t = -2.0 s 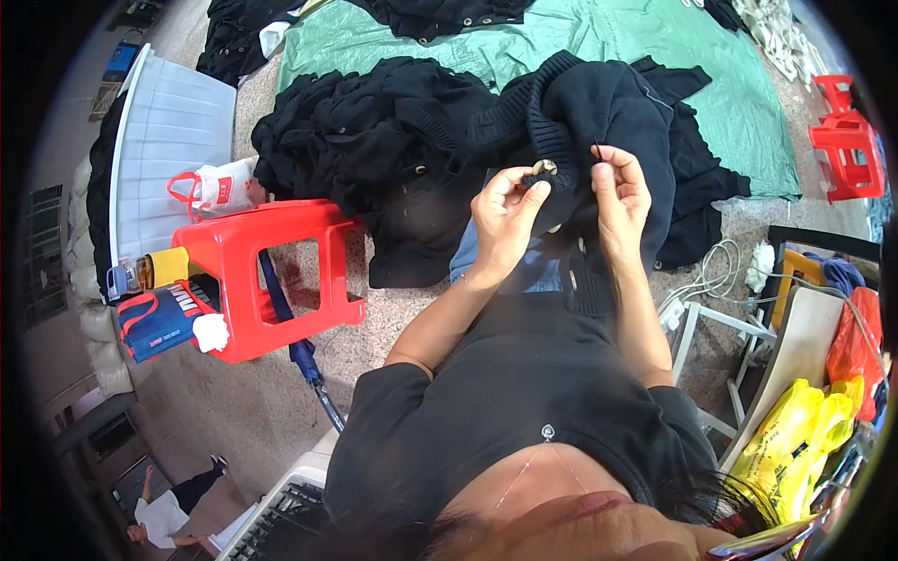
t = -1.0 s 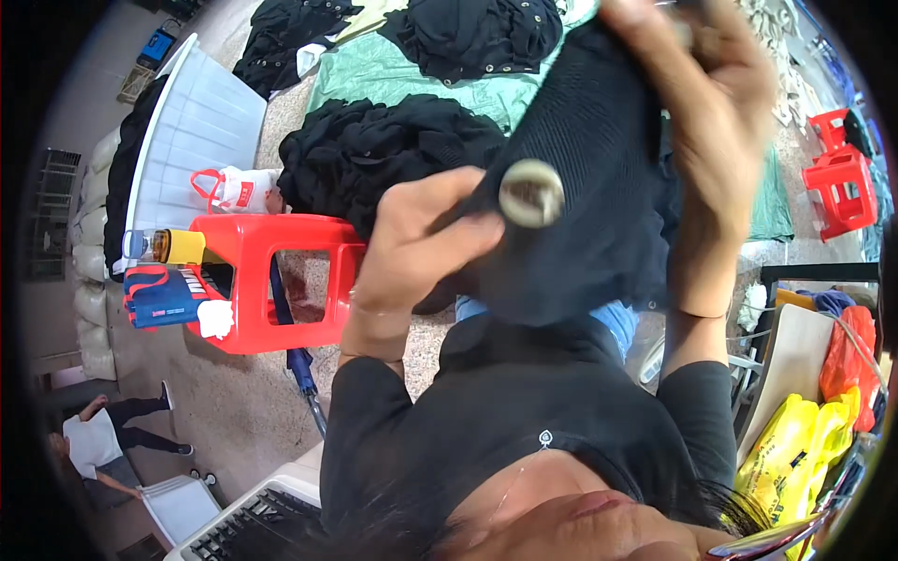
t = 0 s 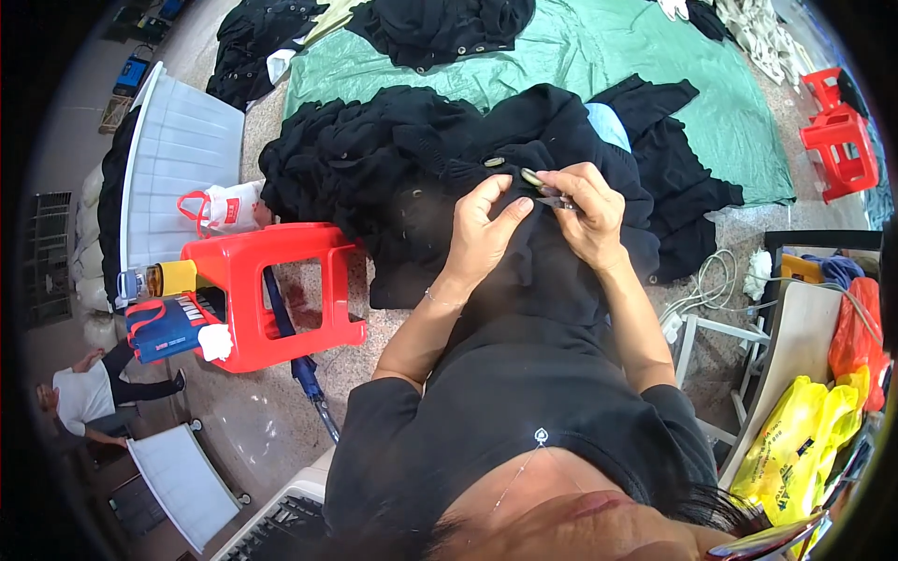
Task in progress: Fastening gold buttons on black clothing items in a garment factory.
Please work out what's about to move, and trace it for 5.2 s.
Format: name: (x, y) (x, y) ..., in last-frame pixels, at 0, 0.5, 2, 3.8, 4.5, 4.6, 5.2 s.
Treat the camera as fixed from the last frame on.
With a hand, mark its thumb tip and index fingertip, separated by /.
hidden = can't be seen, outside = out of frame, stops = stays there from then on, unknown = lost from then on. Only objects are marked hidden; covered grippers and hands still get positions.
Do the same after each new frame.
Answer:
small metal thread snips: (558, 202) (552, 178) (549, 198) (555, 200) (561, 202) (580, 184) (560, 200)
right hand: (556, 193)/(545, 172) (553, 175)/(546, 168) (542, 201)/(550, 192) (551, 206)/(563, 199) (549, 205)/(552, 177) (570, 191)/(576, 168) (559, 204)/(567, 203)

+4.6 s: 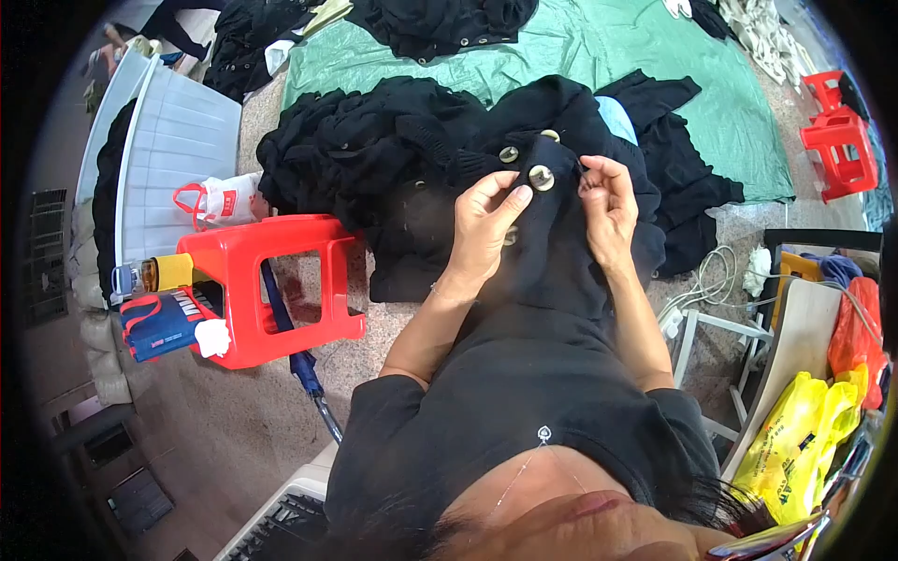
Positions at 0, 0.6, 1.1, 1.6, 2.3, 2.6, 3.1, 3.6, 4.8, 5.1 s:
small metal thread snips: (589, 177) (570, 193) (586, 205) (573, 181) (565, 194) (564, 191) (565, 196) (564, 191) (580, 181) (575, 171)
right hand: (579, 184)/(585, 161) (569, 196)/(576, 196) (562, 200)/(570, 175) (555, 182)/(552, 170) (562, 197)/(563, 189) (564, 197)/(572, 191) (562, 201)/(572, 192) (561, 196)/(570, 189) (582, 190)/(586, 166) (573, 188)/(576, 161)

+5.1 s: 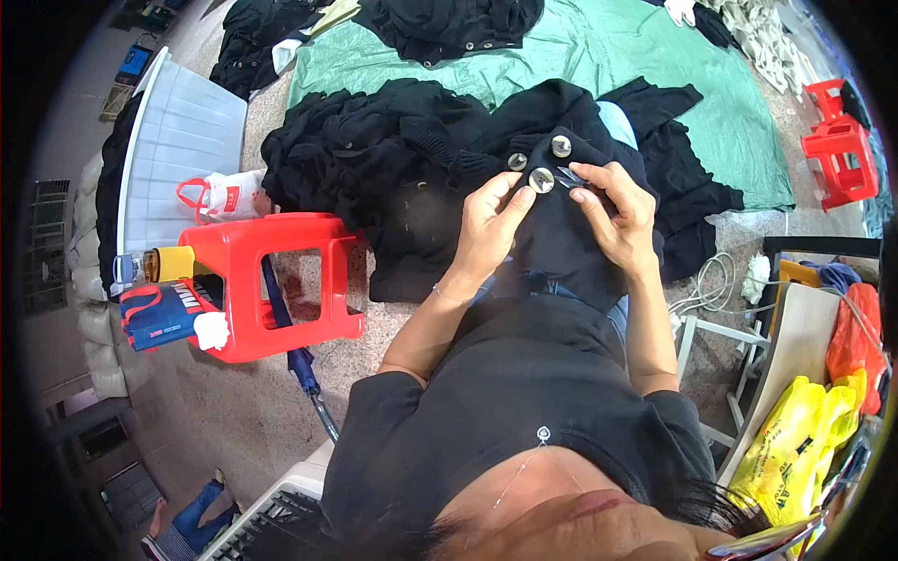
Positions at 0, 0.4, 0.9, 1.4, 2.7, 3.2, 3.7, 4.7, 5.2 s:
black knit cardigan with gold buttons: (558, 182) (556, 206) (547, 180) (559, 192) stops
small metal thread snips: (575, 178) (587, 218) (587, 197) (586, 179) (564, 198) stops
left hand: (532, 189)/(539, 184) (554, 207)/(557, 204) (540, 196)/(539, 172) (536, 196)/(535, 181) stops
right hand: (573, 194)/(576, 167) (598, 214)/(568, 195) (566, 172)/(564, 173) (582, 180)/(575, 161) (565, 204)/(571, 193) stops

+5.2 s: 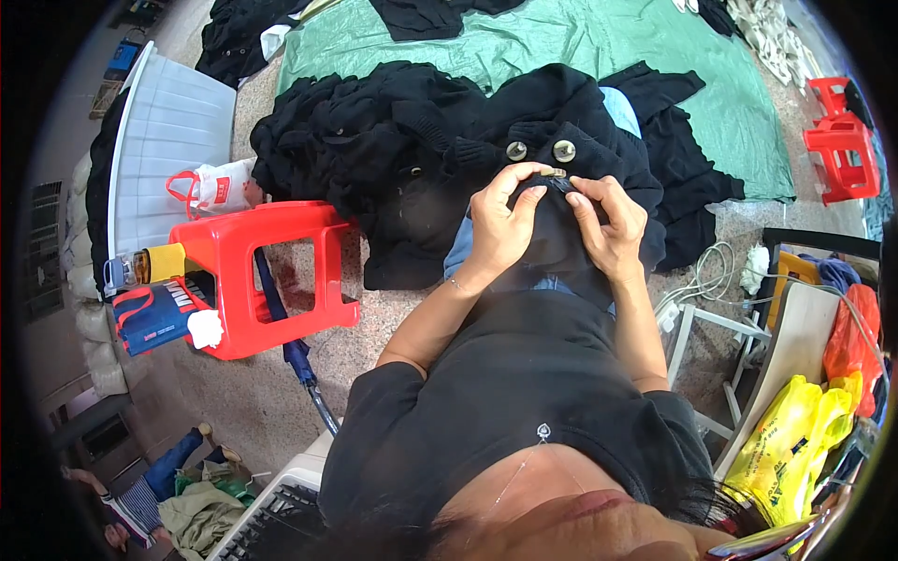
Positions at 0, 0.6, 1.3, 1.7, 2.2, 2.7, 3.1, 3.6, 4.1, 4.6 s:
small metal thread snips: (569, 187) (567, 189) (575, 195) (677, 181) (620, 129) (624, 142) (591, 173) (594, 161) (578, 178) (575, 177)
left hand: (539, 186)/(543, 169) (540, 187)/(542, 169) (539, 183)/(538, 165) (539, 182)/(536, 164) (543, 194)/(547, 175) (546, 166)/(554, 159) (550, 174)/(555, 165) (540, 172)/(544, 155) (544, 176)/(549, 160) (546, 178)/(548, 162)

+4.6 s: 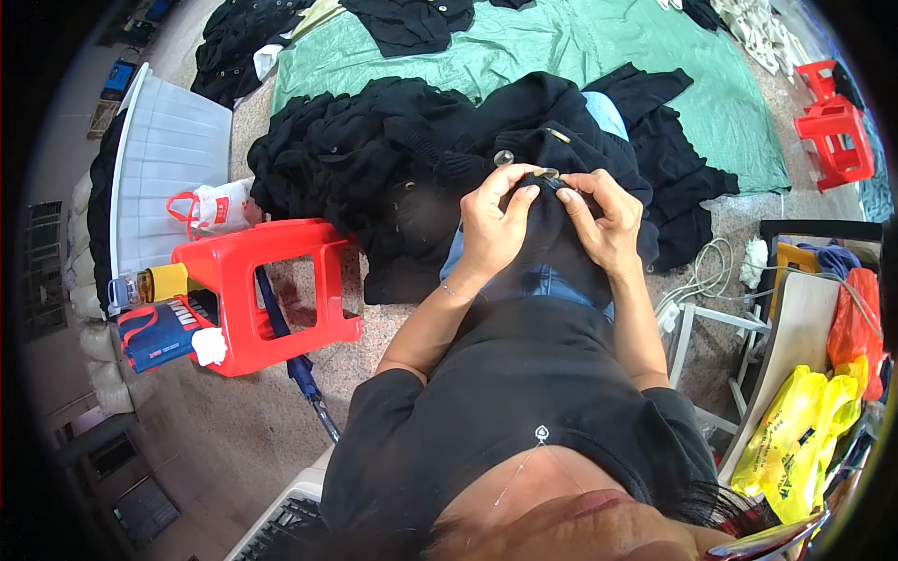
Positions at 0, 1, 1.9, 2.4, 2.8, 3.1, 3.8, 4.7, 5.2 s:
small metal thread snips: (561, 184) (602, 178) (587, 197) (563, 212) (575, 175) (582, 152) hidden (567, 195) (579, 189)
left hand: (533, 186)/(535, 170) (534, 187)/(535, 170) (526, 174)/(535, 183) (544, 196)/(549, 184) (543, 190)/(551, 166) (540, 187)/(543, 169) (538, 195)/(540, 177) unknown
right hand: (563, 192)/(570, 181) (571, 180)/(578, 156) (584, 189)/(570, 165) (578, 206)/(567, 179) (573, 169)/(572, 172) (585, 165)/(572, 149) unknown

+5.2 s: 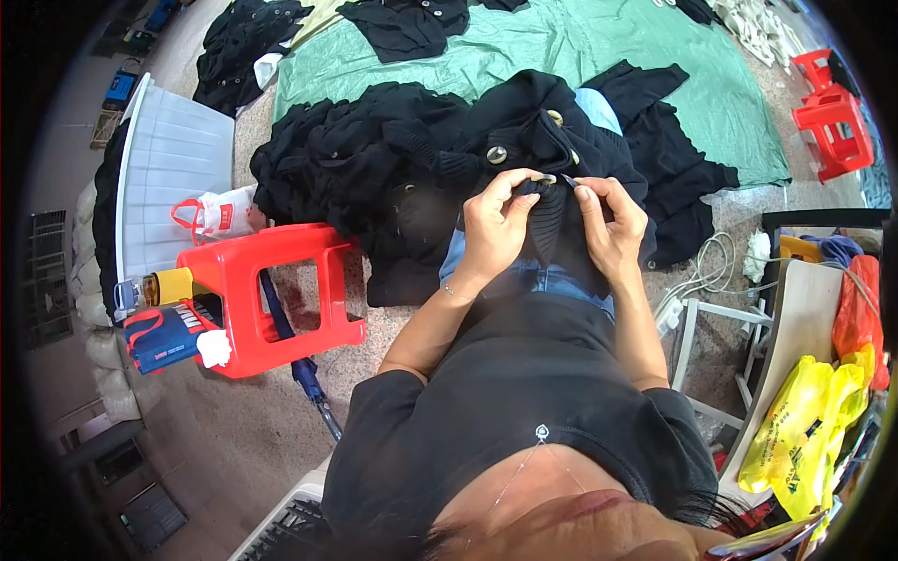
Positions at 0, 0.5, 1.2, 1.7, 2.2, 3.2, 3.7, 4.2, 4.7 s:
black knit cardigan with gold buttons: (554, 164) (554, 165) (553, 164) (553, 164) (552, 165) (545, 184) (594, 173) (685, 112) (856, 150)
left hand: (532, 194)/(535, 176) (536, 194)/(539, 176) (540, 196)/(540, 179) (539, 197)/(540, 181) (542, 198)/(539, 183) (439, 171)/(443, 172) (522, 217)/(519, 201) outside outside
right hand: (579, 189)/(580, 183) (564, 193)/(567, 188) (565, 193)/(570, 186) (565, 193)/(568, 185) (575, 191)/(572, 184) (528, 183)/(534, 158) (818, 202)/(840, 186) unknown

